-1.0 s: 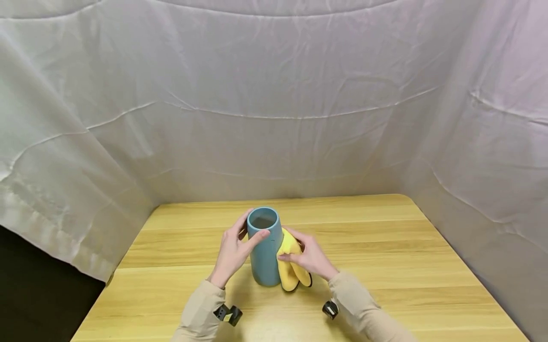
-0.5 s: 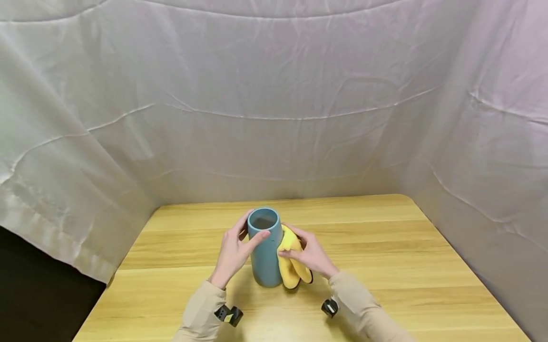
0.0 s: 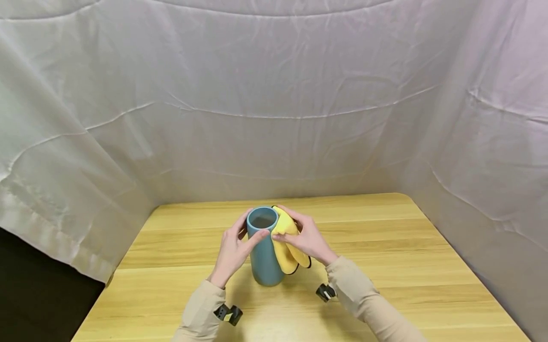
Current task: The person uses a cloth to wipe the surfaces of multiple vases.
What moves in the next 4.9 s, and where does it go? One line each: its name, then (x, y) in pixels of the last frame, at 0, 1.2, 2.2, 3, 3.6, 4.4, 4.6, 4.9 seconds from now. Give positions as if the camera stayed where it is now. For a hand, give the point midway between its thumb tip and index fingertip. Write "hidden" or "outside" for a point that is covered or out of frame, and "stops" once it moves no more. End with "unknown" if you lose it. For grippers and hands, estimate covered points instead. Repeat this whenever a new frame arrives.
yellow cleaning cloth: (289, 240) (292, 259) (288, 239) (292, 255) (292, 260) (288, 239) (289, 242) (290, 251)
right hand: (277, 221) (280, 239) (276, 220) (278, 235) (280, 240) (276, 221) (275, 224) (277, 232)

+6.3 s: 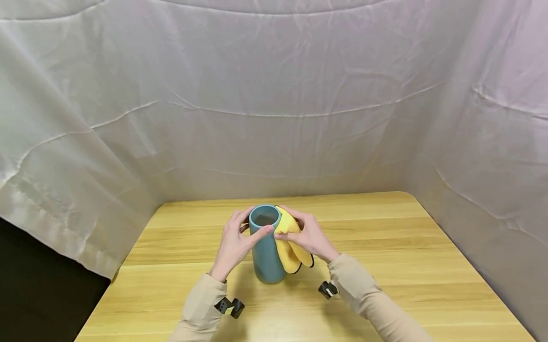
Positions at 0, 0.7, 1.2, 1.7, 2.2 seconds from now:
yellow cleaning cloth: (291, 240) (292, 251) (293, 260) (290, 239) (292, 238)
right hand: (277, 221) (279, 232) (282, 240) (278, 221) (280, 221)

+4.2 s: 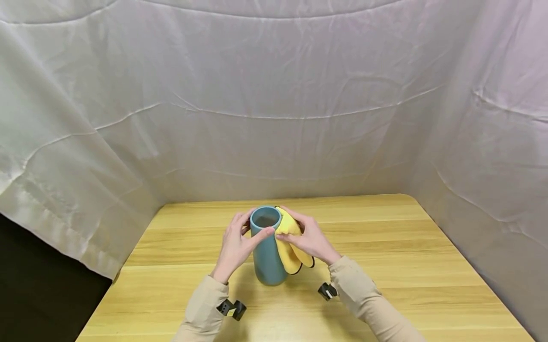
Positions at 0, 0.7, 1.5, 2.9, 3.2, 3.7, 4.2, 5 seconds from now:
yellow cleaning cloth: (291, 240) (296, 262) (290, 240) (293, 251) (291, 239) (292, 247) (294, 261) (294, 261)
right hand: (279, 221) (283, 244) (278, 220) (280, 230) (278, 220) (278, 228) (282, 242) (282, 241)

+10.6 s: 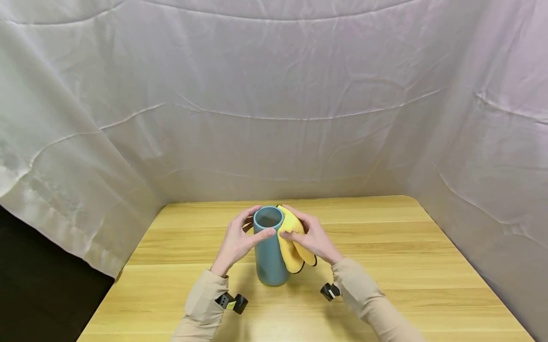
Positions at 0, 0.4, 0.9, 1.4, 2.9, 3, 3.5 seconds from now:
yellow cleaning cloth: (294, 239) (292, 235) (295, 250) (298, 260) (295, 252) (296, 256) (297, 261)
right hand: (282, 220) (280, 217) (283, 232) (286, 242) (283, 233) (284, 237) (286, 241)

